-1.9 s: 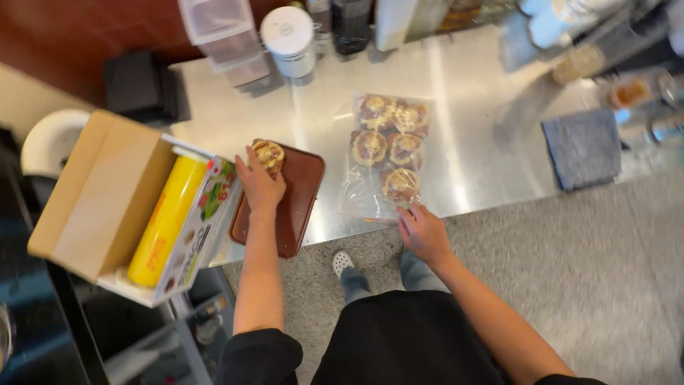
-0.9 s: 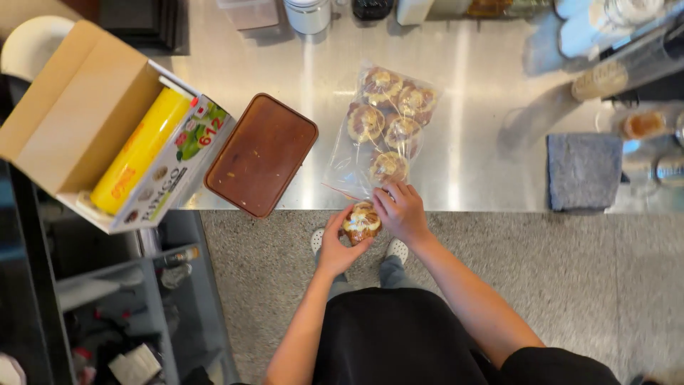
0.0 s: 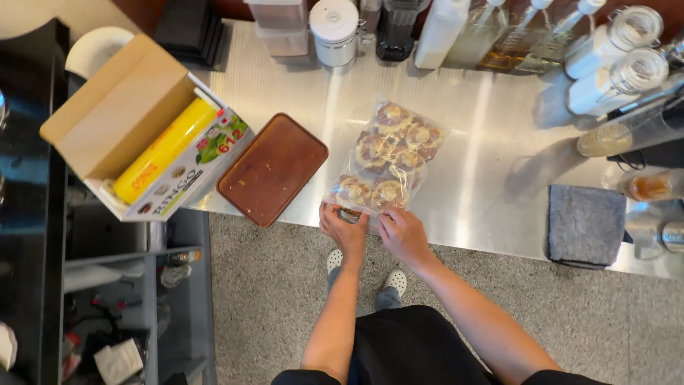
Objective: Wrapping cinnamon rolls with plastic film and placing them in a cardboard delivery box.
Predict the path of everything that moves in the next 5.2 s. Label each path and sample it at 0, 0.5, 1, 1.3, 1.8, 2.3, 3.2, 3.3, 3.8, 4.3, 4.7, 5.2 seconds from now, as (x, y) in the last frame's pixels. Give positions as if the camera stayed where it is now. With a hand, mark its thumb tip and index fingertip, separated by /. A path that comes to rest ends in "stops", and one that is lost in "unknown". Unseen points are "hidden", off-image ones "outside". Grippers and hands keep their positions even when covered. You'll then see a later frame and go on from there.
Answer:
wrapped cinnamon roll: (352, 192) (353, 185) (353, 185) (362, 187) (364, 188) (367, 184) (363, 191) (363, 192) (367, 197) (368, 201) (375, 206) (361, 194)
left hand: (365, 214)/(336, 205) (353, 214)/(332, 197) (348, 216)/(336, 194) (331, 197)/(329, 195) (338, 196)/(336, 200) (348, 200)/(349, 204) (360, 216)/(363, 223) (370, 221)/(374, 227) (388, 222)/(390, 222) (390, 221)/(390, 221) (397, 229)/(399, 230) (373, 217)/(372, 220)
right hand: (380, 222)/(380, 218) (371, 226)/(371, 220) (376, 227)/(380, 222) (413, 233)/(405, 239) (406, 230)/(400, 233) (401, 224)/(395, 225) (400, 228)/(397, 228) (401, 227)/(398, 228) (415, 218)/(411, 219) (407, 218)/(403, 222) (409, 224)/(406, 228) (391, 221)/(387, 220)

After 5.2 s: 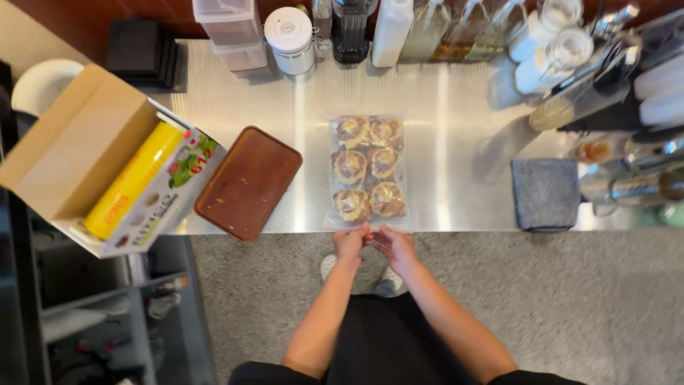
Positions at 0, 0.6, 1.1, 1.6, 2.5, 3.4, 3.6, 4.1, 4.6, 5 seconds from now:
wrapped cinnamon roll: (352, 204) (354, 200) (356, 196) (355, 198) (363, 188) (352, 192) stops
clear zip bag of cinnamon rolls: (367, 171) (370, 163) (371, 161) (374, 162) (382, 151) (374, 158) stops
left hand: (366, 226)/(366, 228) (357, 223)/(361, 226) (370, 221)/(374, 223) (374, 217)/(376, 222) (371, 212)/(371, 215) (344, 216)/(346, 219) (344, 215)/(346, 219) (346, 216)/(347, 220) (343, 214)/(342, 221) (337, 209)/(338, 218)
right hand: (384, 226)/(380, 227) (390, 225)/(390, 226) (391, 221)/(390, 223) (389, 220)/(386, 224) (386, 211)/(390, 220) (353, 217)/(350, 222) stops

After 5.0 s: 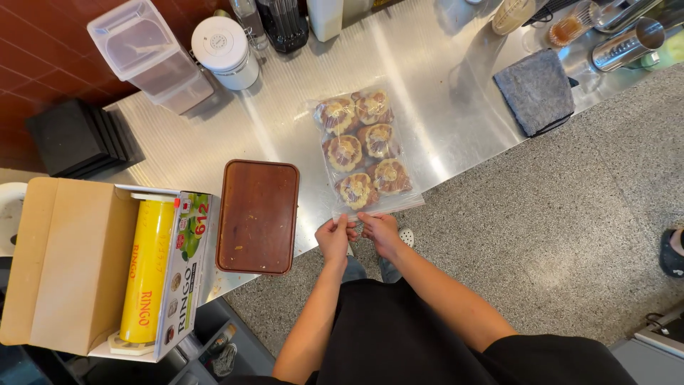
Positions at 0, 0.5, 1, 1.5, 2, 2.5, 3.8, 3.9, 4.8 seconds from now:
wrapped cinnamon roll: (356, 190) (351, 194) (364, 172) (422, 206) (486, 244) outside outside outside outside
clear zip bag of cinnamon rolls: (363, 150) (358, 156) (360, 148) (437, 157) (474, 229) (524, 344) outside outside outside
left hand: (347, 214)/(352, 221) (344, 218)/(348, 227) (369, 196)/(370, 207) (395, 188)/(410, 184) (477, 193)/(478, 214) (564, 294)/(553, 302) outside outside outside
right hand: (360, 213)/(368, 222) (374, 207)/(378, 217) (400, 177)/(398, 184) (518, 151)/(513, 161) (583, 245)/(572, 244) outside outside outside outside

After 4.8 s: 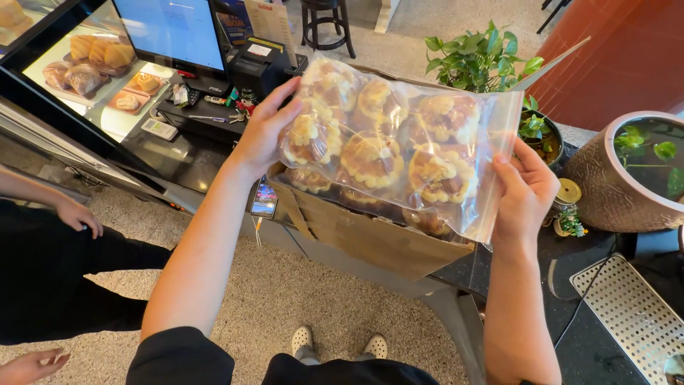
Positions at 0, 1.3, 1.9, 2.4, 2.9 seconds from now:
wrapped cinnamon roll: (440, 174) (393, 190) hidden hidden hidden
clear zip bag of cinnamon rolls: (390, 139) (345, 132) (345, 132) (345, 132) hidden
left hand: (297, 101)/(305, 80) (306, 326)/(311, 335) (216, 354)/(221, 328) outside/(82, 383) outside
right hand: (499, 156)/(503, 134) (323, 320)/(314, 306) (240, 324)/(228, 321) (102, 377)/outside outside

